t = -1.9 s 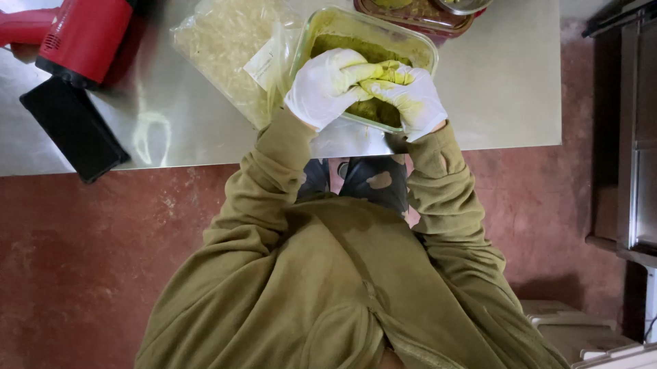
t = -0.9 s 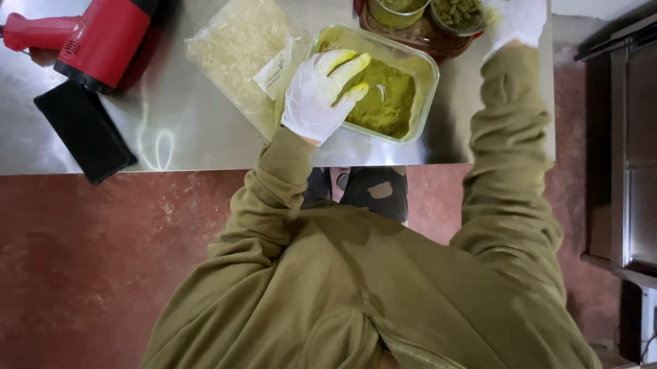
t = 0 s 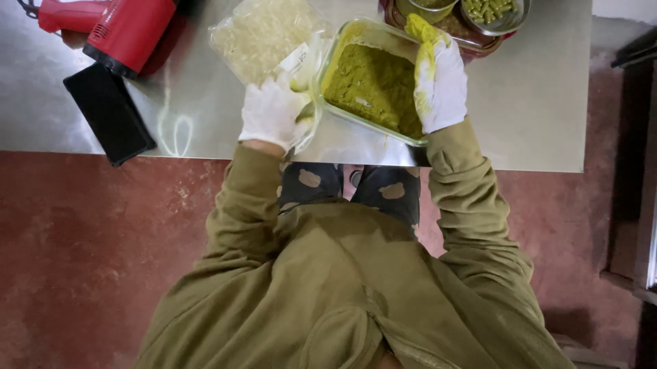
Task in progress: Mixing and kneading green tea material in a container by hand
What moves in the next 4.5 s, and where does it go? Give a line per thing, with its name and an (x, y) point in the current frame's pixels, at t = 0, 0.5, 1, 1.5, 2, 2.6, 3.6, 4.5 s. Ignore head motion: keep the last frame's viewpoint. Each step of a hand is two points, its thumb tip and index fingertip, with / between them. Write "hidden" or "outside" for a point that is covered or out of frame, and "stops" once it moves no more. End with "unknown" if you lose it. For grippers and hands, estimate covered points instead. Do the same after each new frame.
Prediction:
left hand: (311, 114)/(301, 107) (293, 79)/(289, 83) (277, 78)/(275, 82) (305, 94)/(296, 91) (294, 86)/(285, 93) (394, 67)/(383, 63) (392, 73)/(403, 45) (412, 64)/(414, 49)
right hand: (427, 48)/(419, 21) (467, 32)/(422, 20) (468, 30)/(424, 17) (470, 33)/(424, 20) (460, 32)/(422, 25) (409, 72)/(400, 67) (403, 72)/(400, 48) (422, 51)/(410, 44)

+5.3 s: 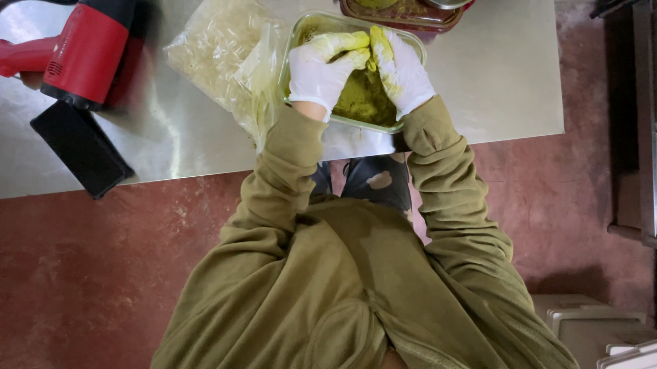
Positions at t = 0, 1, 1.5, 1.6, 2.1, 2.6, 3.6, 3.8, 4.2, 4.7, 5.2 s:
left hand: (365, 57)/(363, 39) (380, 108)/(375, 105) (378, 96)/(378, 91) (384, 99)/(385, 94) (384, 115)/(381, 106) (384, 91)/(386, 83) (367, 102)/(371, 107) (377, 109)/(372, 114) (385, 107)/(387, 99) (380, 109)/(381, 104) (364, 75)/(367, 62)
right hand: (374, 44)/(367, 32) (409, 24)/(411, 4) (415, 27)/(415, 6) (419, 23)/(411, 9) (416, 24)/(407, 13) (417, 24)/(418, 4) (410, 24)/(414, 5) (412, 23)/(408, 5) (414, 23)/(414, 2) (410, 19)/(403, 6) (405, 20)/(395, 37)

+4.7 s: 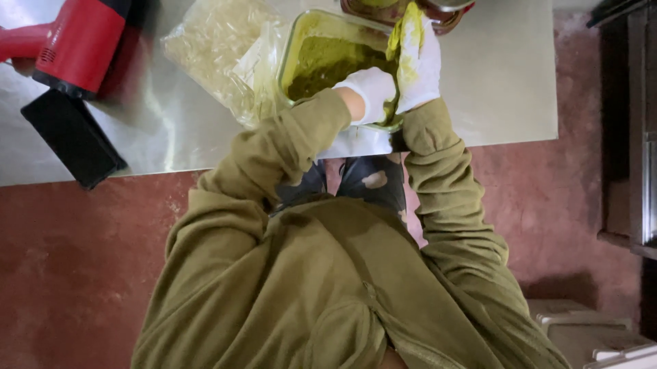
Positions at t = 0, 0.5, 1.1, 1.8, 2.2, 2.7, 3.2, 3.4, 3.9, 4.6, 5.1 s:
left hand: (379, 110)/(380, 106) (364, 76)/(367, 64) (353, 59)/(353, 47) (357, 60)/(353, 49) (361, 60)/(358, 50) (362, 58)/(358, 51) (362, 59)/(361, 51) (369, 60)/(368, 51) (368, 54)/(372, 42) (363, 59)/(366, 22) (366, 61)/(366, 38)
right hand: (410, 22)/(403, 9) (405, 22)/(395, 40) (376, 52)/(368, 42) (373, 45)/(364, 55) (375, 51)/(364, 33) (375, 46)/(370, 50) (369, 46)/(364, 31) (375, 42)/(366, 46) (377, 33)/(376, 56) (367, 51)/(354, 48) (372, 60)/(358, 51)

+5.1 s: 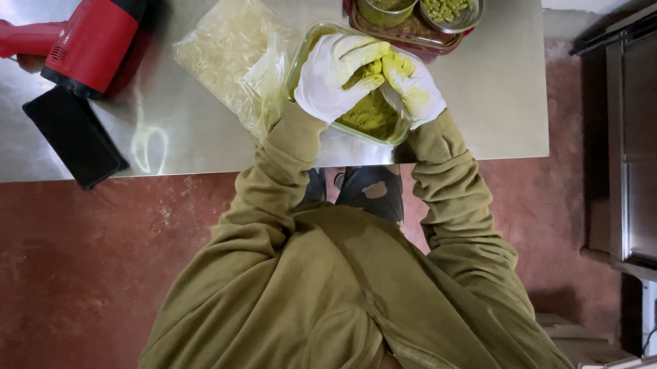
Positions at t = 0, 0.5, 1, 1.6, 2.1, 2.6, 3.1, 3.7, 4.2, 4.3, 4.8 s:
left hand: (381, 69)/(383, 47) (376, 68)/(382, 41) (374, 78)/(377, 48) (370, 69)/(376, 46) (373, 65)/(380, 45) (373, 58)/(377, 36) (371, 77)/(389, 35) (369, 76)/(383, 48) (367, 74)/(380, 44) (370, 84)/(384, 34) (348, 58)/(345, 26)
right hand: (386, 68)/(373, 59) (385, 65)/(371, 49) (381, 63)/(368, 58) (378, 64)/(374, 48) (385, 58)/(376, 51) (389, 51)/(379, 51) (373, 66)/(380, 78) (372, 72)/(369, 62) (370, 71)/(368, 66) (370, 72)/(368, 69) outside

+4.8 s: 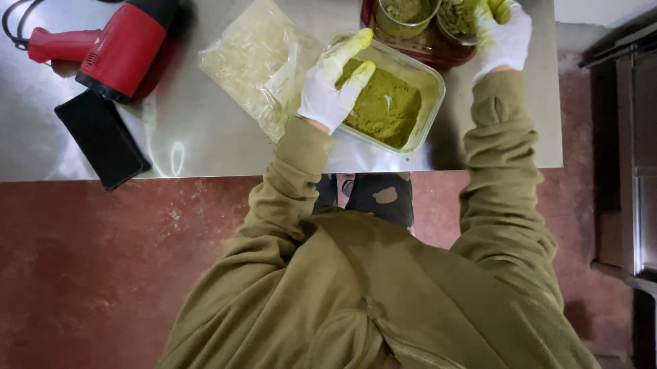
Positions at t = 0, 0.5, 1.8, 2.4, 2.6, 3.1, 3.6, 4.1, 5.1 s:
clear plastic bag of empty capsules: (260, 67) (255, 51) (262, 49) (237, 34) (237, 36) (257, 44) (260, 51) stops
left hand: (368, 67)/(366, 36) (295, 65)/(295, 44) (290, 83)/(284, 90) (265, 52)/(240, 61) (251, 55)/(245, 63) (308, 90)/(299, 72) (388, 92)/(392, 73) stops
right hand: outside/(480, 1) (404, 59)/(420, 73) (355, 101)/(361, 99) (361, 93)/(362, 104) (387, 76)/(364, 82) (393, 80)/(371, 89) (396, 87)/(383, 89) (406, 73)/(388, 75) (402, 79)/(391, 74)

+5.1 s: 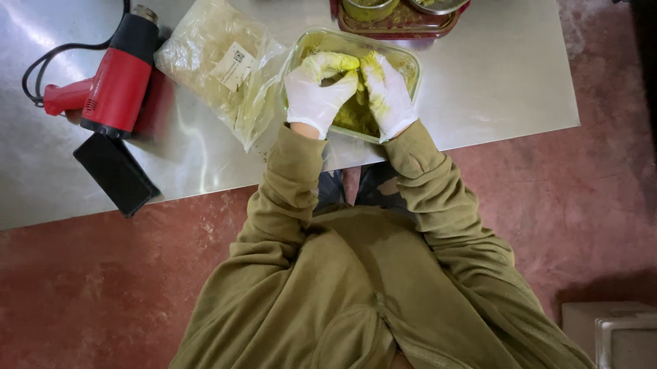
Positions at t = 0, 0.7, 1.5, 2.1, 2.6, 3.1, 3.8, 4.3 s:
left hand: (355, 77)/(352, 62) (344, 93)/(354, 87) (367, 115)/(363, 107) (363, 109)/(371, 109) (364, 112)/(369, 110) (367, 101)/(372, 103) (378, 130)/(375, 115) (346, 83)/(345, 70)
right hand: (365, 64)/(357, 60) (386, 42)/(380, 63) (421, 41)/(407, 64) (422, 41)/(409, 65) (422, 42)/(411, 66) (432, 42)/(414, 62) (442, 46)/(425, 65) (384, 49)/(377, 63)

